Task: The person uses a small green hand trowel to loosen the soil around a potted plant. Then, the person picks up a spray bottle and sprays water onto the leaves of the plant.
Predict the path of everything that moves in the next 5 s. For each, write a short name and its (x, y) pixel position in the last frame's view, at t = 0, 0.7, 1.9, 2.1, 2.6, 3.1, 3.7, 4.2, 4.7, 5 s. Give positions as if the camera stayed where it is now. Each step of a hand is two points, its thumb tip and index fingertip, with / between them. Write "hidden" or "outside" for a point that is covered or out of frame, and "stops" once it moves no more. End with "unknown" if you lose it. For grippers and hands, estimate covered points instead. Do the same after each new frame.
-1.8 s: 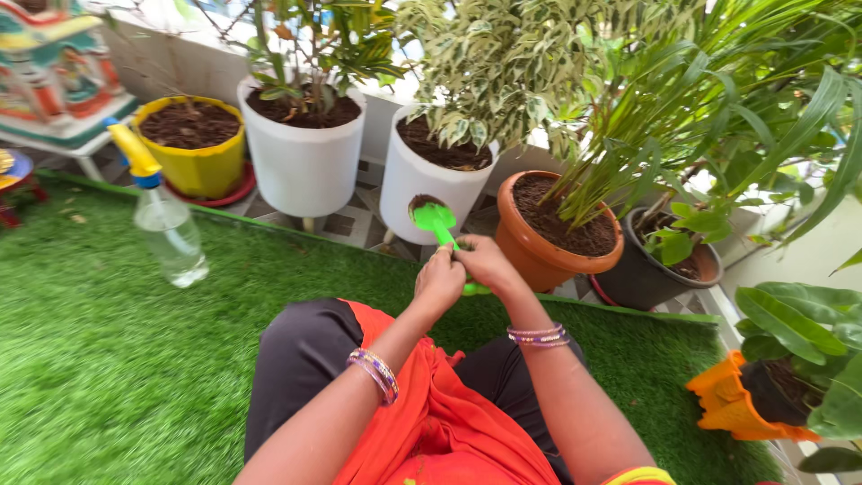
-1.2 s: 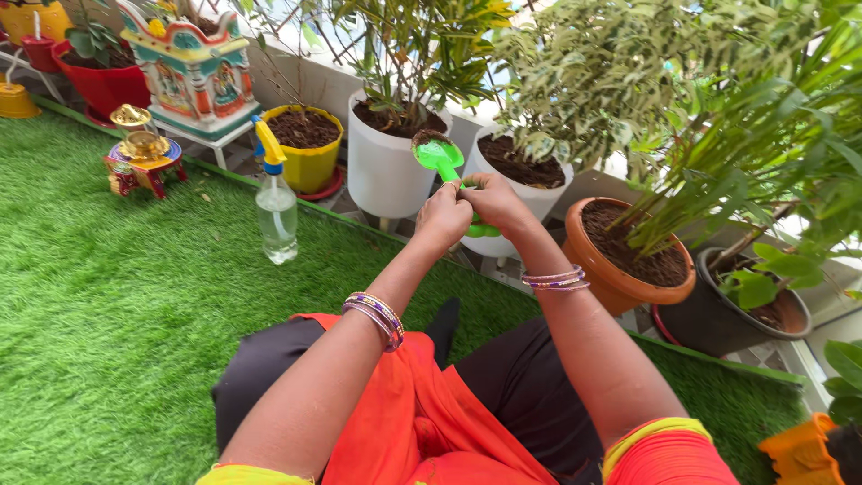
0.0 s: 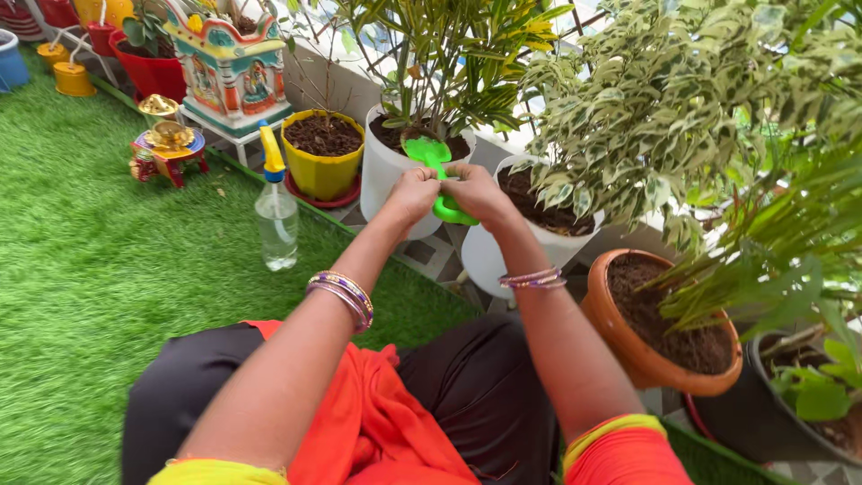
small green hand trowel: (439, 175) (440, 154) (430, 132) (425, 136) (431, 136) (428, 133) (419, 127) (407, 117) (396, 115) (389, 110)
left hand: (438, 184)/(446, 183) (439, 165)/(447, 163) (436, 157)/(427, 124) (437, 158)/(435, 129) (437, 161)/(442, 140) (433, 155)/(437, 138) (424, 147)/(426, 131) (413, 136)/(415, 122) (399, 135)/(405, 121) (393, 124)/(399, 114)
right hand: (437, 182)/(435, 176) (447, 160)/(444, 149) (458, 155)/(450, 128) (443, 157)/(437, 131) (453, 172)/(439, 142) (447, 160)/(434, 133) (442, 153)/(426, 127) (434, 151)/(416, 122) (411, 138)/(401, 112) (406, 131)/(397, 105)

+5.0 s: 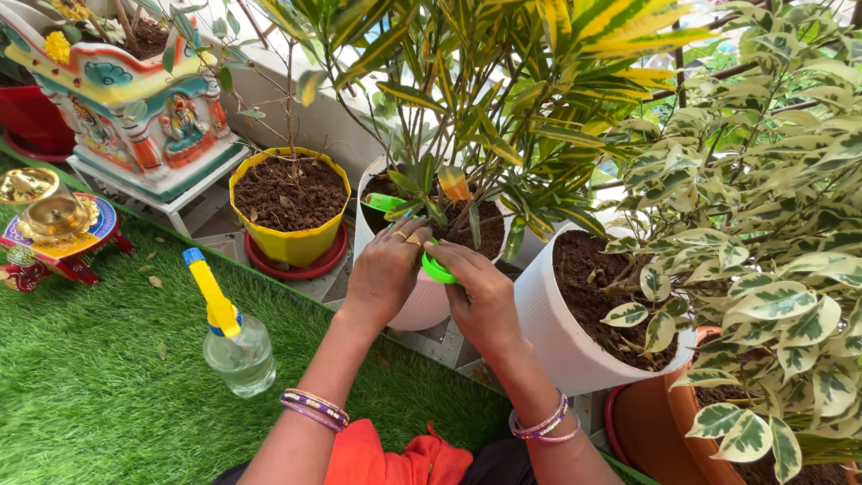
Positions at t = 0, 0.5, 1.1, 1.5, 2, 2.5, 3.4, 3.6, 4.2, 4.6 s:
small green hand trowel: (412, 234) (428, 254) (473, 270) (490, 279) (489, 272) (494, 255) (500, 243) (499, 236) (510, 239) (516, 245)
left hand: (417, 248)/(425, 230) (440, 280)/(437, 254) (482, 286)/(485, 264) (498, 294)/(503, 273) (496, 288)/(500, 266) (499, 269)/(500, 258) (502, 259)/(500, 240) (495, 254)/(493, 249) (506, 258)/(505, 227) (523, 275)/(515, 251)
right hand: (446, 278)/(432, 243) (470, 302)/(457, 267) (512, 309)/(498, 277) (539, 332)/(511, 292) (525, 323)/(498, 286) (521, 300)/(497, 268) (522, 282)/(506, 252) (514, 276)/(504, 245) (525, 265)/(527, 243) (538, 277)/(532, 246)

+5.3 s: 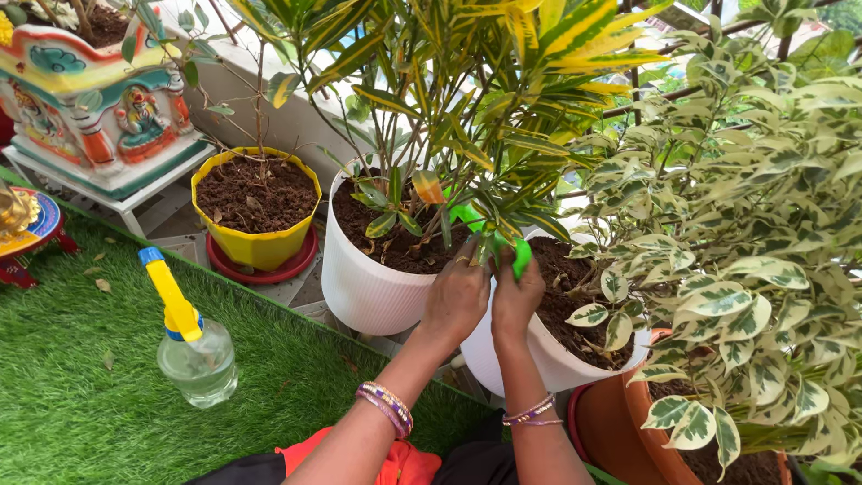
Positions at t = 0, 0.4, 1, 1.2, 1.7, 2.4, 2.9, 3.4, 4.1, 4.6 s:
small green hand trowel: (492, 236) (498, 243) (495, 255) (495, 250) (495, 227) (493, 251) (456, 283) (417, 275) (417, 274) (437, 283)
left hand: (485, 269)/(483, 248) (509, 293)/(507, 248) (507, 305)/(495, 254) (500, 306)/(492, 250) (505, 305)/(489, 257) (487, 309)/(475, 267) (462, 299)/(461, 270) (425, 297)/(425, 265) (420, 298)/(425, 263) (444, 306)/(448, 276)
right hand: (506, 252)/(507, 241) (522, 256)/(529, 246) (524, 262)/(534, 250) (520, 244)/(527, 241) (509, 234)/(515, 207) (535, 288)/(494, 268) (496, 329)/(469, 292) (452, 325)/(433, 288) (454, 322)/(439, 286) (475, 332)/(460, 298)

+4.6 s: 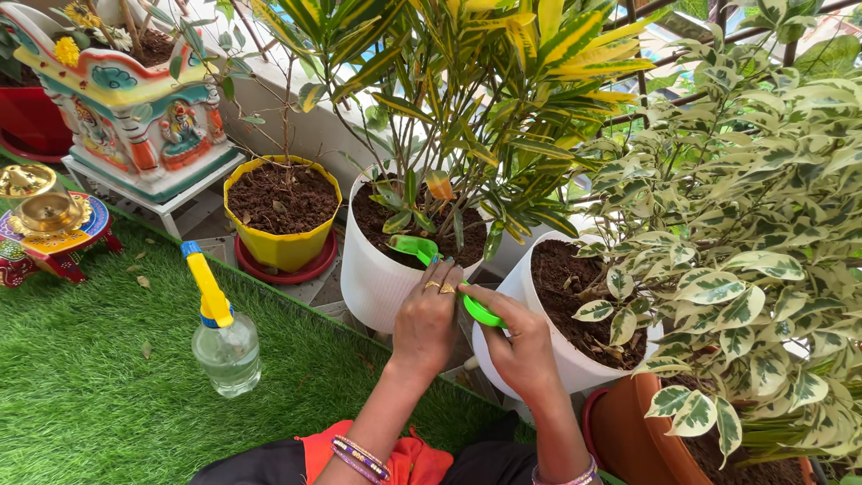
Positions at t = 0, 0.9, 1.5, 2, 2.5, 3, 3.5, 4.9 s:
small green hand trowel: (446, 273) (471, 277) (457, 256) (400, 245) (409, 249) (435, 266) (456, 277) (486, 250)
left hand: (452, 296)/(456, 268) (482, 303)/(482, 269) (468, 277)/(466, 247) (406, 269)/(397, 233) (412, 267)/(408, 235) (437, 281)/(432, 251) (454, 292)/(454, 262) (485, 273)/(488, 257)
right hand: (481, 318)/(466, 285) (511, 320)/(497, 288) (495, 296)/(480, 262) (414, 293)/(413, 254) (428, 295)/(423, 258) (459, 304)/(454, 269) (482, 318)/(474, 281) (510, 291)/(490, 259)

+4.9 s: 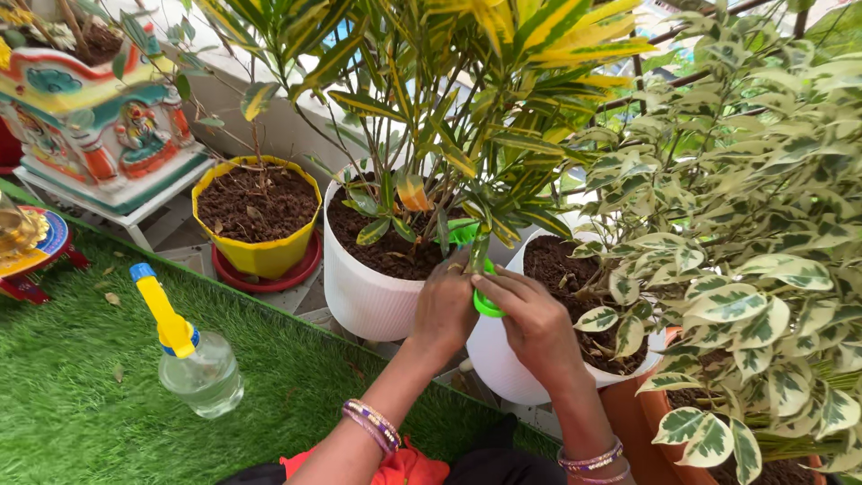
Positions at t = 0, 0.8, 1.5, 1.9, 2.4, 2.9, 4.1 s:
small green hand trowel: (475, 261) (473, 254) (480, 245) (499, 247) (484, 230) (485, 222) (478, 256)
left hand: (475, 285)/(479, 266) (466, 271)/(472, 246) (475, 262)/(475, 237) (498, 265)/(508, 242) (489, 256)/(487, 243) (491, 258)/(488, 233) (478, 272)/(482, 251)
right hand: (503, 308)/(479, 275) (490, 290)/(485, 262) (493, 271)/(493, 244) (513, 274)/(522, 254) (505, 249)/(503, 241) (505, 239)/(504, 230) (494, 296)/(489, 261)

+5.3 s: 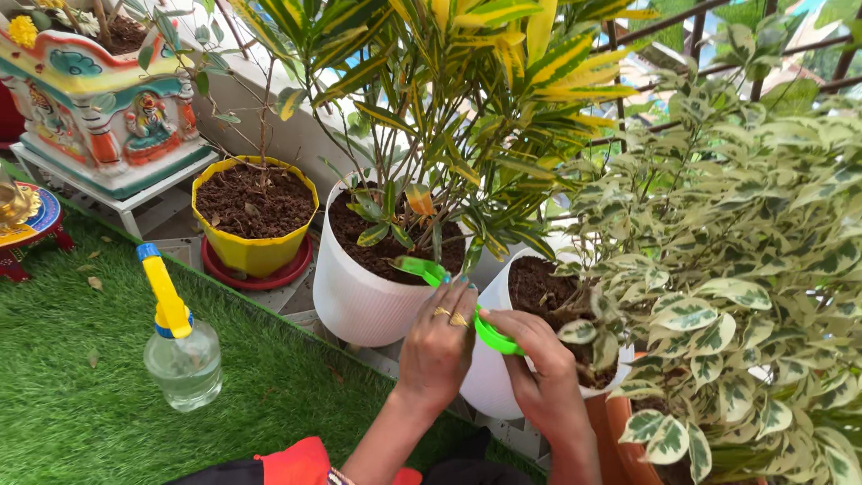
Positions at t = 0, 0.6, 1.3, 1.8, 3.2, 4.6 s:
small green hand trowel: (462, 299) (439, 294) (408, 289) (395, 273) (434, 301) (465, 300)
left hand: (467, 321)/(468, 290) (445, 312)/(448, 287) (412, 309)/(412, 281) (399, 293)/(402, 267) (448, 317)/(443, 288) (466, 319)/(470, 293)
right hand: (503, 347)/(489, 315) (476, 337)/(463, 308) (437, 337)/(420, 304) (424, 322)/(409, 287) (472, 339)/(460, 312) (499, 349)/(479, 316)

